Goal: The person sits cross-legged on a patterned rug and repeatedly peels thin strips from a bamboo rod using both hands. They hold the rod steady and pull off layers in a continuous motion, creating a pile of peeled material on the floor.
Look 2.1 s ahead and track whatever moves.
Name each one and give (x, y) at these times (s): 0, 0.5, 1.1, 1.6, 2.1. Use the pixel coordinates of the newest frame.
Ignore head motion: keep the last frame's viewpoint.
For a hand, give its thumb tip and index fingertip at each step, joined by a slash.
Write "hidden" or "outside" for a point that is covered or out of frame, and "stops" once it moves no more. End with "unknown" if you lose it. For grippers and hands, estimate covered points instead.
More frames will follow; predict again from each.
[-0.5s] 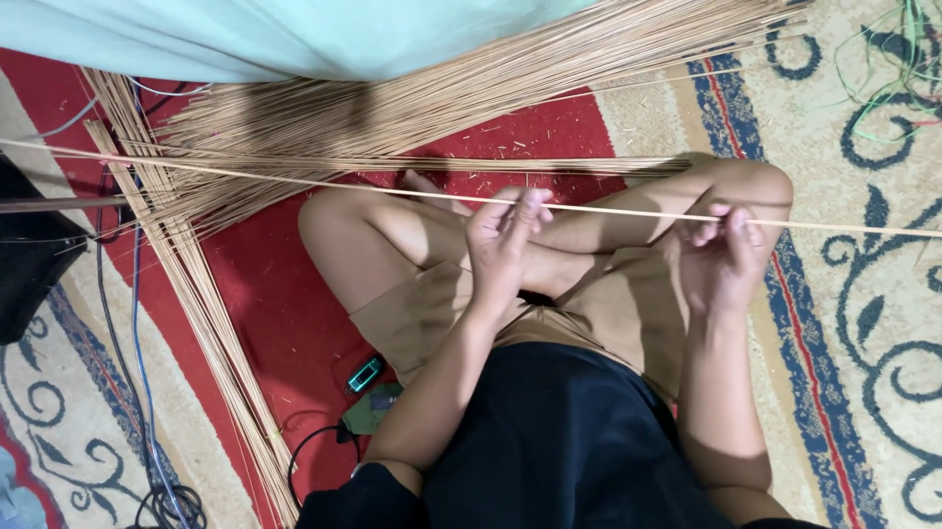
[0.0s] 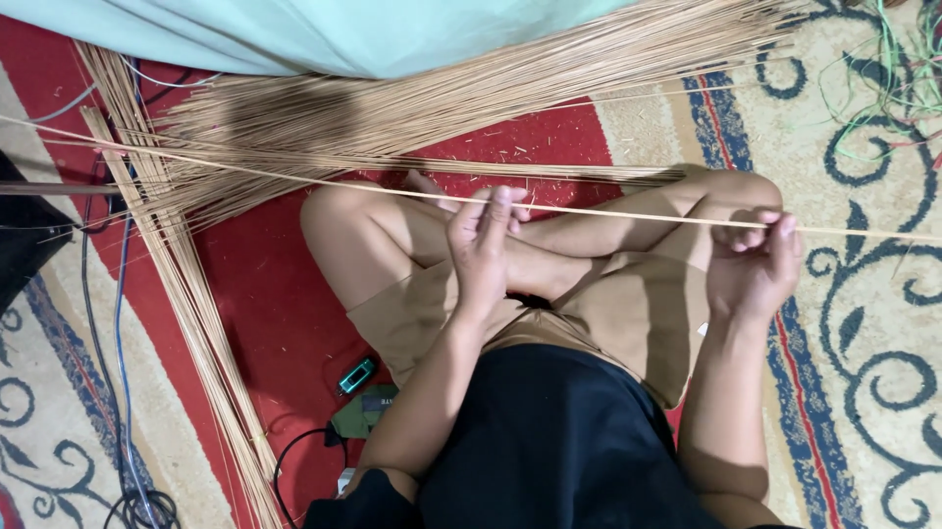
long thin bamboo strip: (530, 206) (506, 204) (507, 197) (499, 206) (516, 221)
left hand: (505, 192)/(525, 194) (480, 192)/(495, 190) (459, 188)/(494, 186) (462, 197)/(495, 196) (549, 218)/(579, 224)
right hand: (789, 217)/(765, 221) (797, 236)/(771, 237) (860, 239)/(826, 239) (756, 227)/(733, 230) (707, 231)/(686, 236)

